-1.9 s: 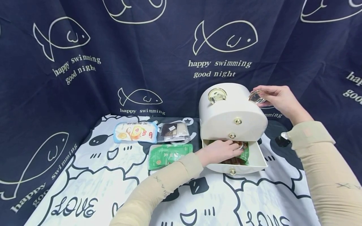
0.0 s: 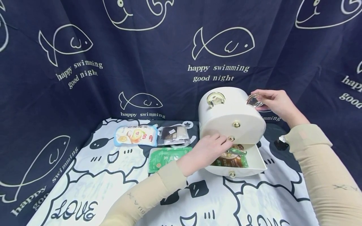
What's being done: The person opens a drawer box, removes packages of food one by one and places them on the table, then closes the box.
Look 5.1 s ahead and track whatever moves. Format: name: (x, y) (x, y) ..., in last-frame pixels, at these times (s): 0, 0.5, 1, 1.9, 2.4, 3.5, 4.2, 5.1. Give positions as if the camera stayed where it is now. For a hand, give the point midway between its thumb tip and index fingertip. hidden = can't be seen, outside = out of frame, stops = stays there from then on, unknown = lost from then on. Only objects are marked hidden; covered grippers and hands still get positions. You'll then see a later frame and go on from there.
green and red food packet: (231, 151) (224, 152) (217, 152) (199, 151) (183, 148) (150, 146) (135, 150) (131, 151)
left hand: (230, 146) (225, 146) (219, 149) (195, 149) (177, 146) (144, 148) (129, 153) (126, 153)

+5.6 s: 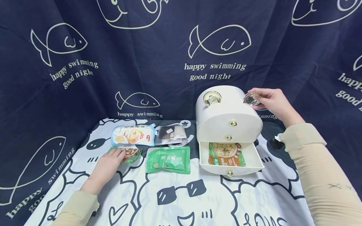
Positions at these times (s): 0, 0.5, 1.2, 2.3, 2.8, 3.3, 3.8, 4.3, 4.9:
green and red food packet: (127, 155) (126, 157) (125, 158) (118, 160) stops
left hand: (125, 156) (126, 160) (123, 166) (136, 163) (149, 154) (165, 147) (180, 143) (190, 141) (202, 141)

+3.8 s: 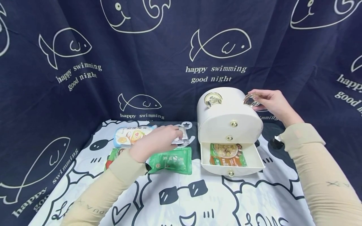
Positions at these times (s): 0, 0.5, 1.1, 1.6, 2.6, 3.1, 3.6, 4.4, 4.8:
left hand: (181, 144) (192, 142) (203, 142) (211, 147) (225, 157) (227, 161) (230, 161) (232, 163) (233, 163)

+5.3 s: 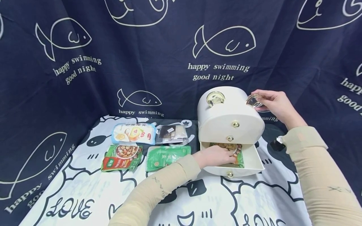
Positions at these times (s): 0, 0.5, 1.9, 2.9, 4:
green and brown food packet: (231, 155) (234, 153) (229, 155) (226, 154) (213, 155)
left hand: (235, 162) (236, 156) (232, 151) (226, 148) (208, 150)

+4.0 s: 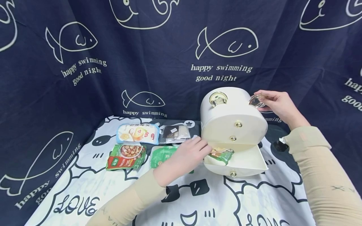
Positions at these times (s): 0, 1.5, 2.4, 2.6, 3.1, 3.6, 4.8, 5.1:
green and brown food packet: (216, 154) (178, 159) (175, 174) (175, 176) (175, 178) (174, 180) (173, 182) (173, 184)
left hand: (211, 149) (175, 164) (174, 182) (175, 184) (175, 185) (176, 186) (181, 196) (181, 196)

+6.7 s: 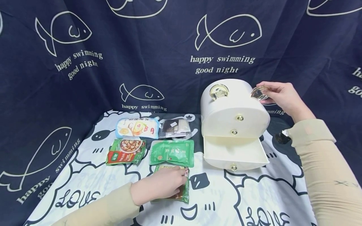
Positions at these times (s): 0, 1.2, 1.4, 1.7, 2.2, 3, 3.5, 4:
left hand: (184, 190) (211, 170) (214, 168) (220, 167) (231, 167) (240, 174) (243, 176) (242, 178)

